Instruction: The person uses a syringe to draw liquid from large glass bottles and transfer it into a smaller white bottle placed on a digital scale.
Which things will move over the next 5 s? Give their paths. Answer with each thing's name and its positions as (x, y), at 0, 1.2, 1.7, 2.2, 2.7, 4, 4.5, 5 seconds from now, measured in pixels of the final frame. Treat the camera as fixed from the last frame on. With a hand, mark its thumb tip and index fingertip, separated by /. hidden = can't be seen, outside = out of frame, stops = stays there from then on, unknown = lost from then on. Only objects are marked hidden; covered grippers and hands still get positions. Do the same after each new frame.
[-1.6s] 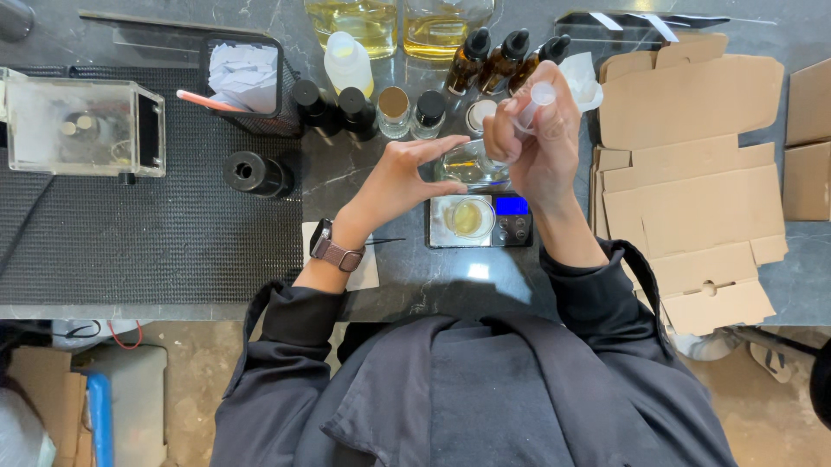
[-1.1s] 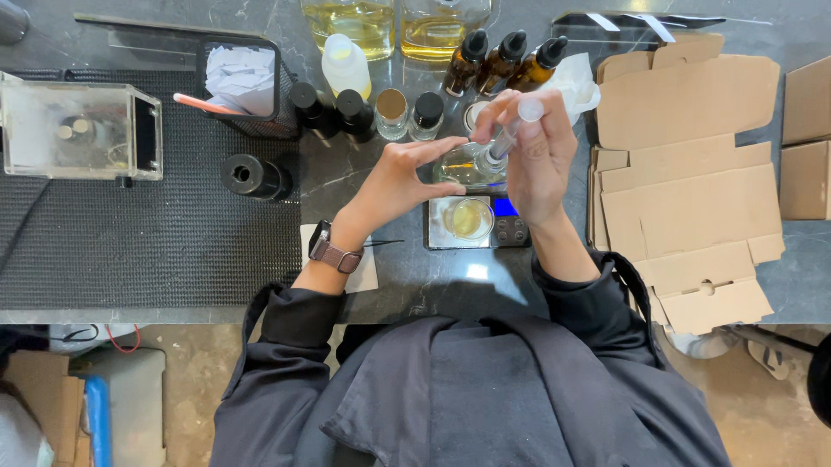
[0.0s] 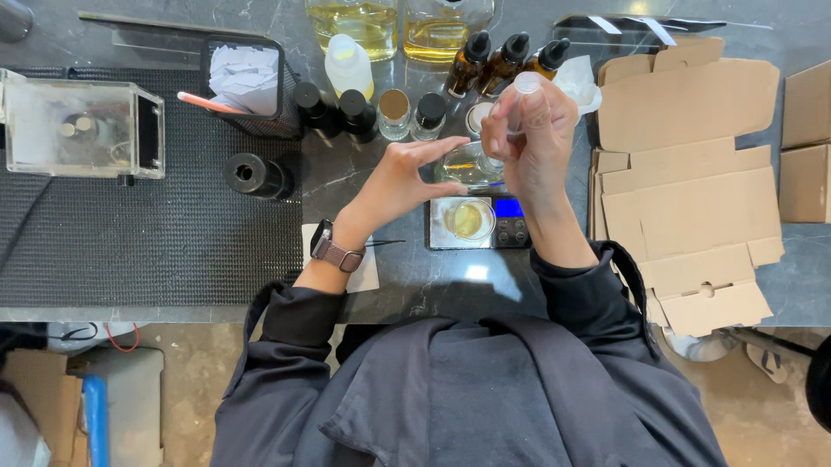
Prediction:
clear plastic syringe: (514, 122) (633, 187) (566, 178) (553, 184) (681, 164) (518, 145) (519, 147) (513, 138)
right hand: (535, 95)/(498, 118) (770, 171)/(626, 225) (612, 154)/(570, 189) (575, 162)/(569, 157) (825, 150)/(801, 170) (537, 130)/(514, 131) (540, 132)/(510, 131) (525, 120)/(494, 121)

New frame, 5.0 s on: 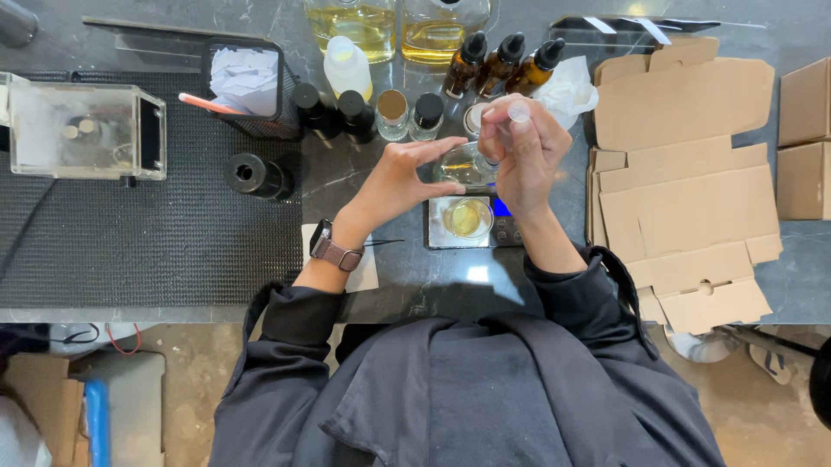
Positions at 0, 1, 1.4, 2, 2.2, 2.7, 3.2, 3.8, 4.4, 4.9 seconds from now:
clear plastic syringe: (509, 134) (509, 122) (672, 160) (546, 173) (545, 172) (542, 174) (574, 170) (603, 170) (540, 132) (518, 136)
large clear glass bottle: (469, 165) (470, 164) (483, 163) (478, 164) (478, 164) (478, 163) (483, 163) (486, 164) (478, 166) (475, 166)
right hand: (521, 115)/(490, 117) (528, 100)/(494, 69) outside/(716, 169) (600, 142)/(549, 168) (580, 143)/(549, 158) (564, 148)/(552, 151) (615, 141)/(593, 147) (668, 141)/(634, 151) (579, 115)/(551, 123) (536, 129)/(516, 118)

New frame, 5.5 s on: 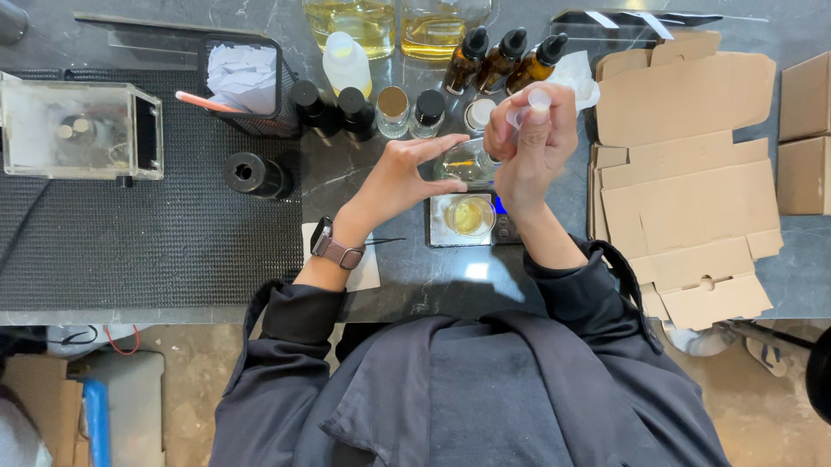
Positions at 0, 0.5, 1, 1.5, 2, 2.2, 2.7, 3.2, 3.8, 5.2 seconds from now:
clear plastic syringe: (517, 122) (525, 116) (688, 167) (573, 169) (563, 168) (563, 170) (558, 174) (598, 182) (630, 264) hidden
large clear glass bottle: (471, 161) (473, 161) (486, 160) stops
right hand: (539, 109)/(518, 109) (556, 97)/(515, 117) outside/(756, 159) (658, 131)/(575, 172) (617, 136)/(566, 171) (609, 139)/(565, 173) (588, 147)/(565, 168) (647, 161)/(607, 177) (598, 346)/(595, 344) (531, 159)/(515, 134)

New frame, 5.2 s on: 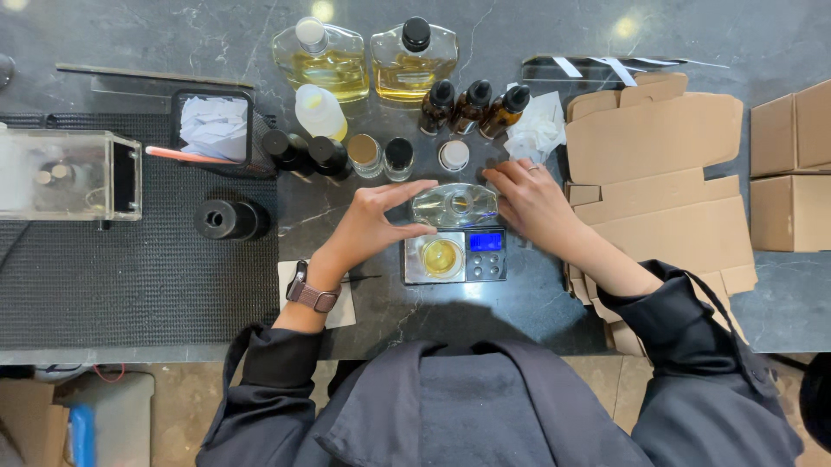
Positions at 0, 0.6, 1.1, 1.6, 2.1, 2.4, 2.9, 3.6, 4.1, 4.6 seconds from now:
large clear glass bottle: (454, 206) (450, 206) (451, 207) (444, 210) stops
white screw cap: (491, 175) (453, 197) (458, 202) (452, 211) (450, 206) (442, 207) (452, 206) (453, 202) (451, 207) (446, 210)
right hand: (503, 197)/(487, 173) (451, 216)/(451, 184) (451, 216)/(467, 202) (458, 213)/(439, 204) (437, 212)/(467, 204) (467, 214)/(448, 220) (451, 218)/(466, 205) (445, 219)/(481, 204) (463, 218)/(472, 204) (457, 239)/(435, 181)

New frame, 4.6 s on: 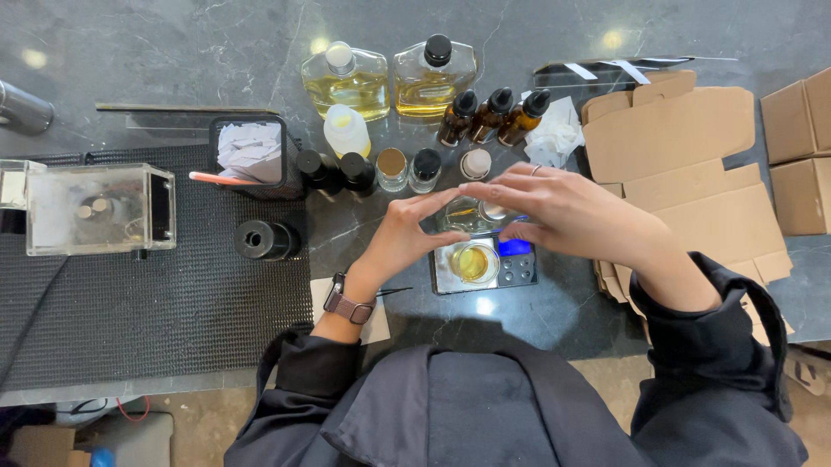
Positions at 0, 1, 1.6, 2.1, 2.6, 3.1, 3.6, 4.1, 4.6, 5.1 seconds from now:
large clear glass bottle: (473, 214) (472, 213) (471, 214) (481, 213) (554, 106) (551, 27) (516, 66) stops
white screw cap: (493, 208) (493, 206) (493, 206) (494, 206) (594, 83) outside (526, 48) (524, 49) (526, 46) (529, 42)
left hand: (466, 238)/(466, 192) (467, 239)/(467, 192) (467, 238)/(466, 193) (468, 239)/(466, 194) (525, 154)/(535, 71) (524, 59)/(516, 13) (488, 94)/(484, 53) (487, 99)/(483, 56) (364, 111)/(346, 57) (329, 149)/(321, 126)
right hand: (495, 241)/(470, 186) (499, 226)/(474, 187) (485, 225)/(491, 204) (503, 240)/(492, 187) (583, 149)/(583, 76) (568, 56)/outside (540, 91)/(541, 50) (536, 98)/(534, 50) (448, 80)/(429, 53) (366, 140)/(353, 112)

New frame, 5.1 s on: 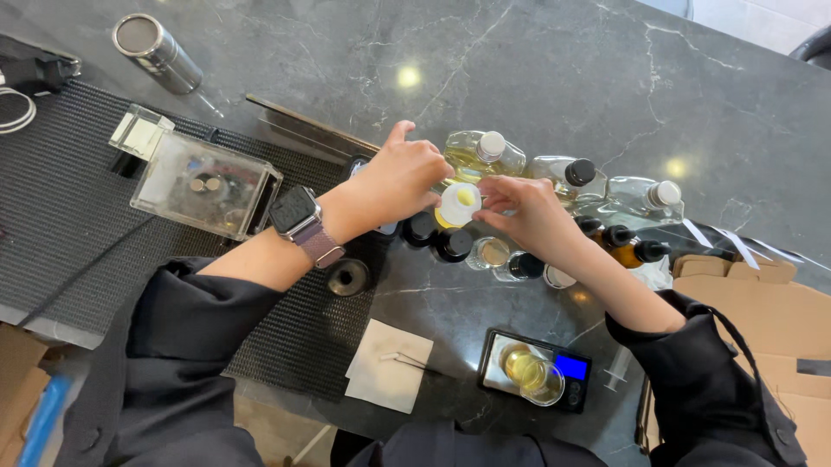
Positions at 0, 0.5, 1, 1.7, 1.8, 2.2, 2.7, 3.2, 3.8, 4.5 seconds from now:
clear plastic syringe: (619, 366) (619, 366) (619, 366) (619, 366) (619, 366) (619, 366) (619, 366) (619, 366) (826, 413) (728, 390)
small white plastic bottle: (457, 205) (458, 203) (455, 204) (500, 187) (531, 200) (584, 317) (560, 327) stops
left hand: (434, 208)/(436, 186) (440, 214)/(441, 193) (442, 214)/(447, 191) (481, 185)/(491, 172) (507, 198)/(516, 183) (557, 310)/(555, 293) (545, 332)/(551, 314) (541, 335)/(559, 303) (551, 346)/(568, 306) (548, 345)/(564, 304)
right hand: (477, 217)/(475, 188) (468, 224)/(464, 184) (464, 215)/(461, 184) (509, 204)/(519, 160) (540, 218)/(551, 174) (598, 337)/(605, 299) (571, 346)/(573, 309) (623, 393)/(605, 385) outside (776, 419)/(745, 380)

